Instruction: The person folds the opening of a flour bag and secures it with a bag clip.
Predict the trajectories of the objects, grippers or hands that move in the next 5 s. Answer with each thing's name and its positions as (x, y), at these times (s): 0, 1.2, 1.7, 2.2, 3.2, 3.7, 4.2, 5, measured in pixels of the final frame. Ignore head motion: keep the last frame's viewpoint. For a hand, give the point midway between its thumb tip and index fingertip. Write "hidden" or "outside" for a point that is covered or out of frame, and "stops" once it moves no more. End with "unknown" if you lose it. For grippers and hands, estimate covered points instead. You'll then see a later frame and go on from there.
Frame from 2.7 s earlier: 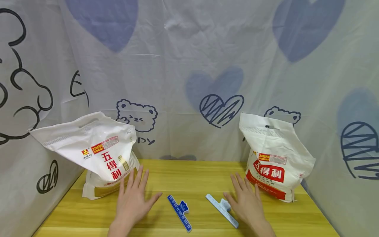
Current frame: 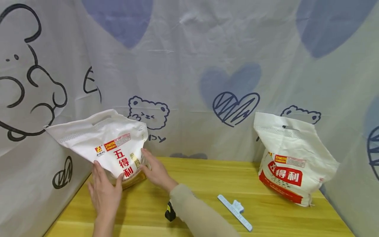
white flour bag with gold band: (114, 149) (115, 149) (120, 149) (135, 147) (167, 146) (169, 147) (171, 147) (173, 151)
left hand: (112, 165) (115, 165) (120, 164) (133, 162) (160, 159) (162, 159) (160, 158) (163, 128)
right hand: (142, 154) (139, 152) (143, 153) (156, 154) (182, 159) (186, 161) (192, 160) (203, 141)

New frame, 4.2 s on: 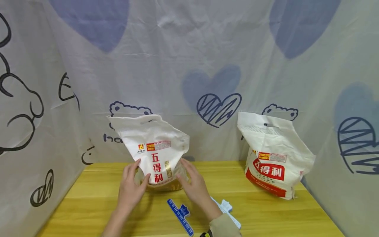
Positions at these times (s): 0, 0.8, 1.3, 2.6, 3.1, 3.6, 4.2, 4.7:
white flour bag with gold band: (156, 152) (159, 156) (159, 156) (159, 158) (160, 160) stops
left hand: (146, 164) (147, 132) (158, 120) (161, 123) (156, 132) (151, 139) (147, 145) (147, 146)
right hand: (179, 163) (189, 144) (184, 134) (179, 136) (180, 140) (181, 144) (179, 150) (176, 147)

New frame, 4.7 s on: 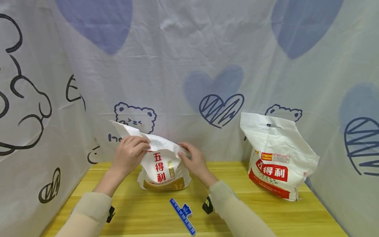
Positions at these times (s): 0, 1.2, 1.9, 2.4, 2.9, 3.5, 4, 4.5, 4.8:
left hand: (150, 146) (159, 137) (159, 135) (158, 132) (158, 133) stops
right hand: (178, 147) (177, 149) (180, 146) (181, 144) (182, 145) (187, 150) (189, 164) (186, 184) (186, 193)

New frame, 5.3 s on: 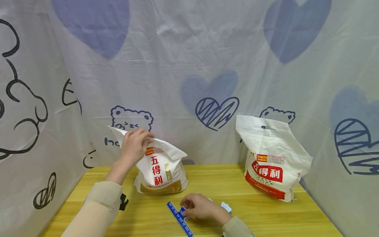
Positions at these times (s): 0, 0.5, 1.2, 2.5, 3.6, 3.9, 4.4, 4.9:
dark blue bag clip: (181, 219) (181, 218) (179, 215) (180, 196) (187, 160) (188, 153) (186, 145) (179, 142)
right hand: (181, 206) (181, 207) (180, 205) (183, 188) (191, 157) (193, 151) (190, 144) (184, 142)

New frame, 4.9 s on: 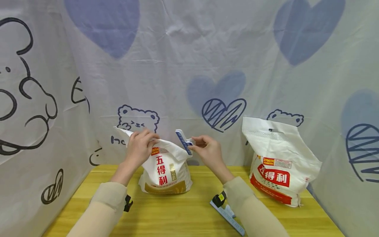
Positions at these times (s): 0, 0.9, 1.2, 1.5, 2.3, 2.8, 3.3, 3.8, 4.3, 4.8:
dark blue bag clip: (185, 142) (176, 143) (174, 144) (174, 146) (172, 148) (172, 149) (170, 149) (170, 146) stops
right hand: (189, 143) (181, 142) (180, 143) (179, 145) (176, 146) (174, 147) (173, 146) (174, 142) (179, 141) (189, 148)

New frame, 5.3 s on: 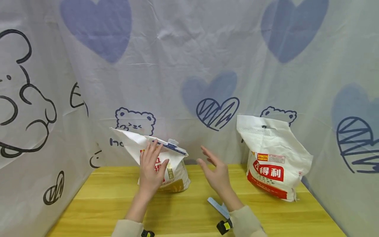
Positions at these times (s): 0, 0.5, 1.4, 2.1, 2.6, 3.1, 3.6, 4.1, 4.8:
white flour bag with red band: (272, 158) (272, 158) (272, 158) (272, 158) (271, 155) (269, 155) (267, 157) (253, 156) (229, 152)
left hand: (165, 150) (181, 155) (224, 154) (237, 153) (247, 151) (252, 151) (251, 154) (240, 155) (217, 154)
right hand: (198, 151) (216, 153) (265, 152) (293, 159) (287, 160) (285, 161) (281, 161) (269, 158) (244, 153)

